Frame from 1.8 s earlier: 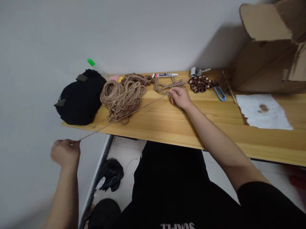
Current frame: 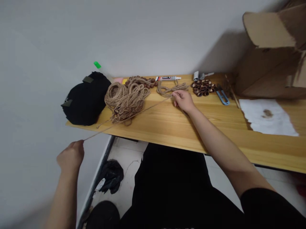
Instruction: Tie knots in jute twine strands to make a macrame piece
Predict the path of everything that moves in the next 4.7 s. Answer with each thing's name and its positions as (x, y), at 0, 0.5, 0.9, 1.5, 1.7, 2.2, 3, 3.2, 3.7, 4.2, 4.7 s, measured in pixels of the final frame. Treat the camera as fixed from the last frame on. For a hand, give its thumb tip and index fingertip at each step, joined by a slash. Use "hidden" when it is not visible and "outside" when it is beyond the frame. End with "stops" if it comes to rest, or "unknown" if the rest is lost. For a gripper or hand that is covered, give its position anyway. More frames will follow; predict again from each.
jute twine strand: (131, 117) (129, 115) (127, 117) (127, 117) (127, 117) (128, 117) (127, 117) (129, 118) (133, 120) (140, 112) (144, 111)
left hand: (81, 143)/(82, 141) (72, 140)/(72, 141) (73, 141)/(72, 145) (72, 141)/(71, 147) (73, 141)/(71, 146) (74, 141)/(72, 147) (75, 141)/(74, 146) (79, 141)/(77, 144) (89, 142)/(87, 145) (103, 146)/(102, 144) (111, 143)/(112, 143)

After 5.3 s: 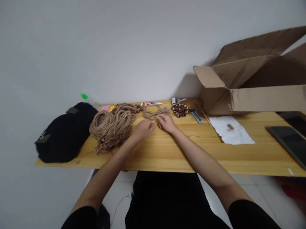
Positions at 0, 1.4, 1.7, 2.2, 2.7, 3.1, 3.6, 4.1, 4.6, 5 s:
jute twine strand: (154, 124) (142, 111) (142, 120) (157, 120) stops
left hand: (154, 127)/(154, 127) (128, 103)/(124, 104) (127, 120)/(126, 117) (157, 122)/(157, 123) (157, 121)/(159, 124) (156, 122)/(160, 124) (155, 121)/(158, 122) (154, 119)/(155, 119) stops

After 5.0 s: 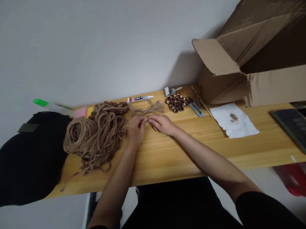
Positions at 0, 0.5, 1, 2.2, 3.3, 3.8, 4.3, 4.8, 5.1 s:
right hand: (148, 121)/(145, 122) (147, 122)/(148, 125) (148, 122)/(152, 128) (149, 120)/(146, 123) (148, 123)/(145, 124) (145, 125)/(147, 126) stops

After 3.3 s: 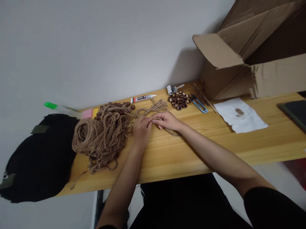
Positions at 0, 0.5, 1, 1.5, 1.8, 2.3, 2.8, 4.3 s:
right hand: (152, 121)/(150, 123) (150, 123)/(151, 124) (150, 123)/(151, 123) (150, 123)/(151, 123) (150, 123)/(153, 124) (150, 123)/(155, 125) (150, 122)/(158, 124) (150, 121)/(157, 123)

